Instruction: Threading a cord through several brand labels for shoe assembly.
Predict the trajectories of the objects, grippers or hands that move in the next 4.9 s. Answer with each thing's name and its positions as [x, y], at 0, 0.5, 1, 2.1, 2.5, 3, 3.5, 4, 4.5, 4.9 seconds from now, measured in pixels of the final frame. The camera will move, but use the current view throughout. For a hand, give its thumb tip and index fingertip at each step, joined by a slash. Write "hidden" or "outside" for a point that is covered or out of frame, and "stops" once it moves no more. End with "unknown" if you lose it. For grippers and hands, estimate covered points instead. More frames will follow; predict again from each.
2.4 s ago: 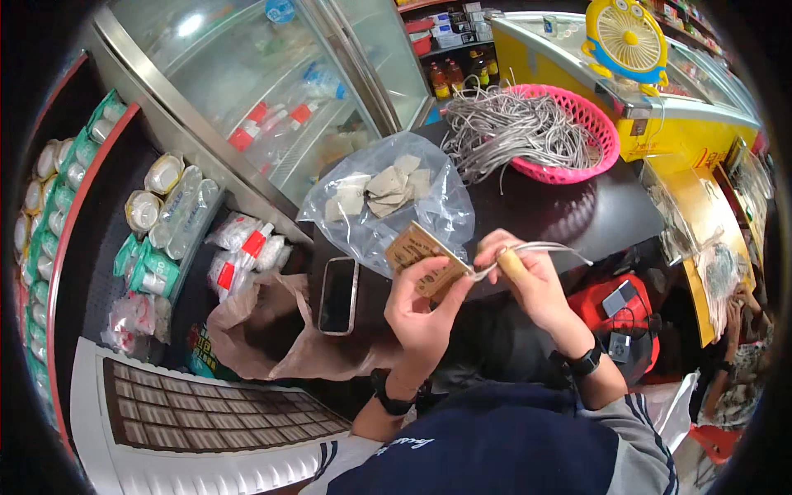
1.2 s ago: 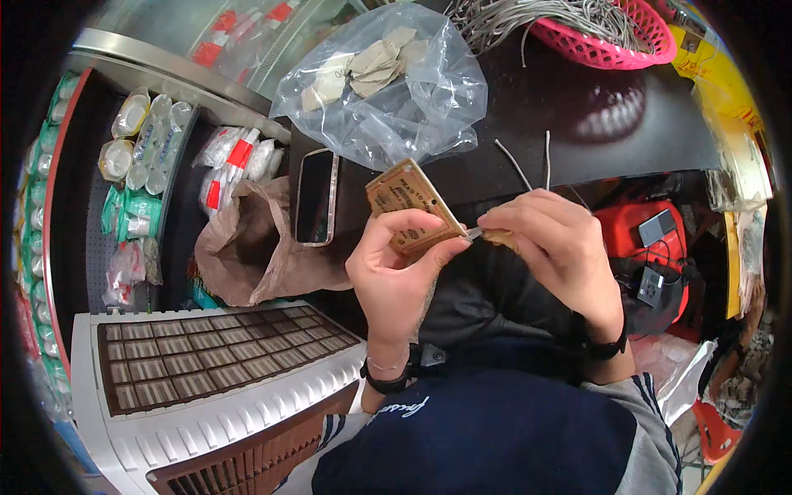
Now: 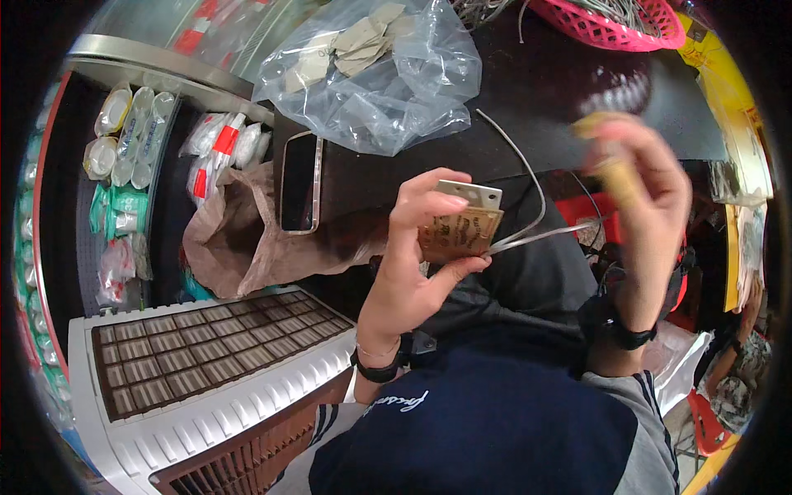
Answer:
stack of brown and beige brand labels: [462, 225] [452, 231] [451, 240] [446, 240] [443, 233] [464, 233] [460, 232] [451, 230] [454, 234] [453, 244]
gray cord: [540, 210] [514, 194] [506, 205] [507, 268] [478, 187] [464, 160] [466, 161] [463, 159] [480, 169] [512, 277]
left hand: [480, 264]/[447, 198] [497, 273]/[435, 226] [491, 291]/[392, 227] [490, 297]/[383, 209] [483, 273]/[394, 213] [484, 268]/[448, 235] [487, 268]/[448, 242] [496, 267]/[410, 236] [495, 269]/[405, 248] [499, 296]/[384, 241]
right hand: [609, 168]/[603, 130] [524, 198]/[514, 173] [518, 241]/[504, 221] [487, 257]/[483, 233] [499, 246]/[479, 221] [510, 239]/[497, 221] [504, 247]/[490, 225] [500, 254]/[511, 216] [496, 251]/[518, 188] [505, 261]/[528, 209]

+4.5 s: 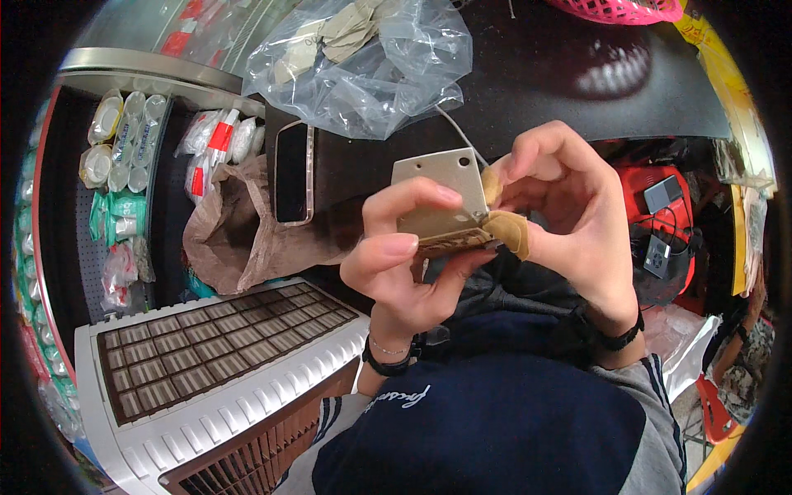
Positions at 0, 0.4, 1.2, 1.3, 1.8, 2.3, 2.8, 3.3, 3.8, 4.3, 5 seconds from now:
stack of brown and beige brand labels: [445, 215] [445, 226] [443, 221] [440, 219] [449, 216] [474, 223] [429, 202] [387, 187] [423, 180] [431, 182] [445, 185]
gray cord: [470, 145] [510, 259] [508, 257] [506, 249] [495, 235] [554, 190] [467, 213] [499, 182] [467, 187] [478, 177] [483, 179]
left hand: [493, 252]/[389, 232] [499, 281]/[369, 226] [497, 274]/[360, 207] [495, 270]/[361, 209] [490, 252]/[417, 204] [485, 267]/[469, 186] [453, 274]/[408, 144] [427, 222]/[371, 149] [475, 214]/[397, 152] [474, 210]/[400, 159] [484, 208]/[428, 163]
right hand: [492, 232]/[513, 163] [501, 242]/[525, 185] [499, 221]/[547, 189] [505, 222]/[526, 186] [517, 203]/[505, 190] [727, 134]/[716, 94] [514, 230]/[501, 200] [731, 187]/[692, 162] [505, 200]/[495, 177] [505, 204]/[505, 180] [497, 215]/[504, 187]

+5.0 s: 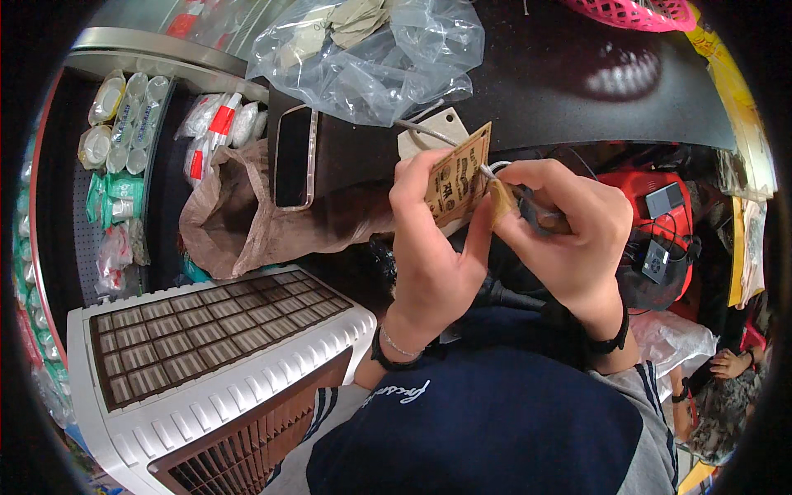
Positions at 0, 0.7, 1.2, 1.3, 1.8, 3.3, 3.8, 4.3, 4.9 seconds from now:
stack of brown and beige brand labels: [454, 173] [469, 174] [479, 197] [486, 196] [502, 219] [480, 231] stops
gray cord: [493, 170] [460, 143] [481, 158] [487, 154] [545, 182] [531, 206] [537, 210] [544, 217] [543, 200]
left hand: [491, 200]/[439, 149] [484, 203]/[481, 176] [481, 210]/[504, 206] [485, 215]/[504, 209] [498, 254]/[515, 190] [505, 272]/[463, 205] [510, 273]/[472, 212] [512, 285]/[475, 213] [511, 271]/[483, 199]
right hand: [505, 207]/[514, 179] [501, 201]/[496, 170] [523, 192]/[503, 196] [526, 200]/[510, 200] [616, 121]/[593, 106] [536, 190]/[528, 174] [537, 196]/[528, 175] [545, 197]/[560, 175] [539, 185]/[578, 178]

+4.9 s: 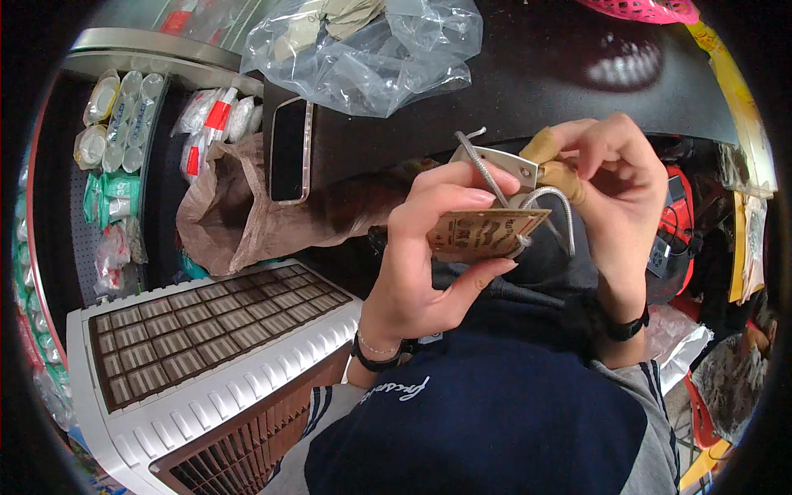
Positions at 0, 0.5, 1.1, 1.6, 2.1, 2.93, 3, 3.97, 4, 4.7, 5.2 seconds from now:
stack of brown and beige brand labels: [488, 225] [491, 220] [497, 215] [489, 219] [488, 222] [490, 210] [497, 215] [482, 224] [484, 225] [529, 259] [473, 214]
gray cord: [547, 192] [491, 174] [487, 163] [503, 188] [505, 195] [492, 161] [499, 165] [557, 178] [556, 178] [502, 169] [561, 170]
left hand: [513, 266]/[485, 190] [505, 252]/[488, 187] [502, 240]/[495, 186] [507, 251]/[483, 188] [516, 268]/[481, 185] [504, 243]/[480, 172] [505, 246]/[497, 182] [483, 253]/[488, 193] [483, 255]/[489, 194] [512, 296]/[536, 230] [488, 270]/[474, 173]
right hand: [543, 175]/[584, 169] [552, 183]/[527, 156] [545, 175]/[532, 159] [541, 178]/[531, 140] [534, 182]/[536, 157] [553, 175]/[558, 132] [550, 177]/[545, 144] [711, 113]/[693, 79] [710, 117]/[694, 83] [504, 190]/[493, 193] [675, 102]/[649, 78]

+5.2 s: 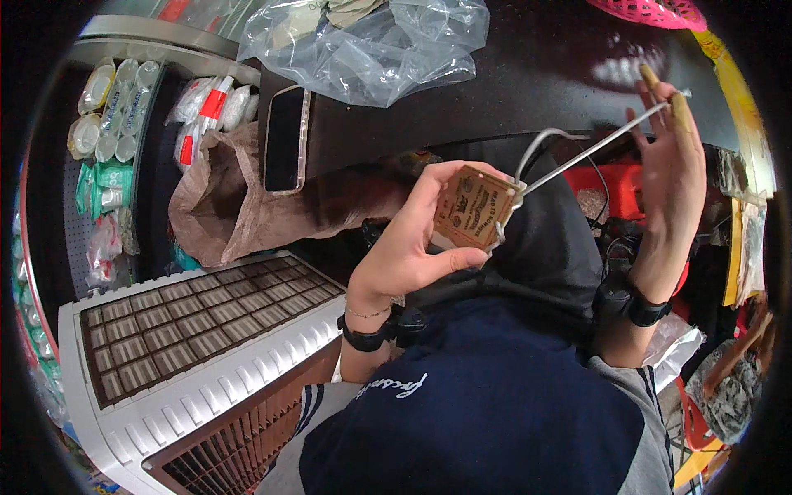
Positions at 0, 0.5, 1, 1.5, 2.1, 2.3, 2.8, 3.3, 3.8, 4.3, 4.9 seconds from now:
stack of brown and beige brand labels: [474, 208] [459, 185] [476, 183] [480, 184] [496, 164] [501, 165] [502, 190] [516, 221] [503, 201] [486, 204] [467, 177]
gray cord: [563, 167] [537, 162] [511, 170] [511, 171] [502, 127] [511, 133] [521, 149] [582, 194] [517, 150] [563, 157] [491, 138]
left hand: [488, 265]/[477, 166] [487, 235]/[448, 141] [495, 219]/[462, 139] [502, 222]/[470, 143] [497, 206]/[517, 163] [495, 207]/[525, 174] [483, 214]/[514, 175] [495, 266]/[525, 231] [499, 240]/[519, 198] [485, 247]/[497, 190] [461, 235]/[453, 126]
right hand: [680, 106]/[655, 80] [598, 157]/[579, 128] [548, 174]/[543, 144] [546, 167]/[538, 142] [544, 175]/[532, 145] [551, 175]/[535, 150] [554, 202]/[546, 193] [700, 127]/[682, 99] [544, 182]/[538, 145] [681, 124]/[684, 88] [515, 210]/[505, 183]

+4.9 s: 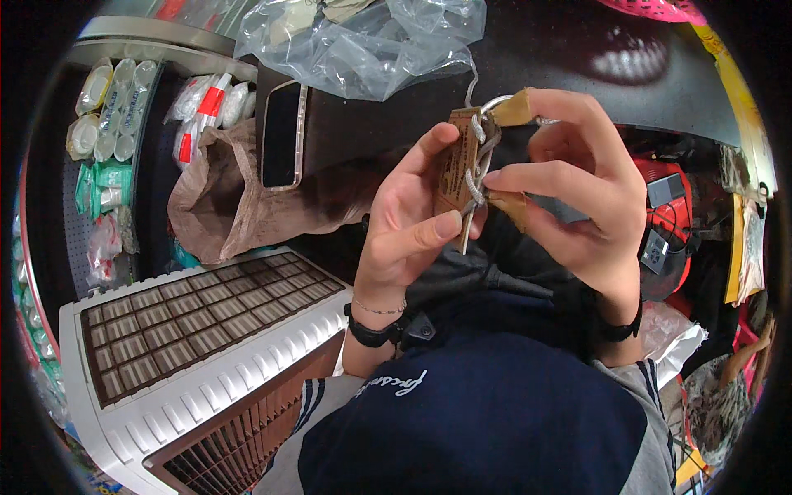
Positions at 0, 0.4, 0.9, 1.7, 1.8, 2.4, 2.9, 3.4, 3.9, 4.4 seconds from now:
stack of brown and beige brand labels: [463, 171] [471, 172] [460, 164] [461, 172] [465, 174] [472, 173] [470, 168] [483, 167] [479, 187] [480, 205]
gray cord: [488, 130] [498, 125] [486, 115] [488, 110] [494, 110] [507, 115] [503, 112] [514, 116] [520, 140] [527, 180]
left hand: [458, 230]/[449, 119] [466, 226]/[458, 121] [478, 219]/[444, 119] [472, 225]/[447, 132] [480, 228]/[454, 133] [486, 228]/[463, 133] [495, 216]/[474, 139] [489, 207]/[496, 151] [490, 242]/[479, 161] [484, 263]/[488, 192]
right hand: [513, 203]/[501, 175] [518, 209]/[505, 183] [518, 207]/[518, 184] [529, 173]/[518, 143] [532, 173]/[520, 142] [531, 172]/[536, 139] [542, 155]/[534, 130] [536, 165]/[538, 138] [552, 156]/[523, 115] [554, 164]/[544, 157]

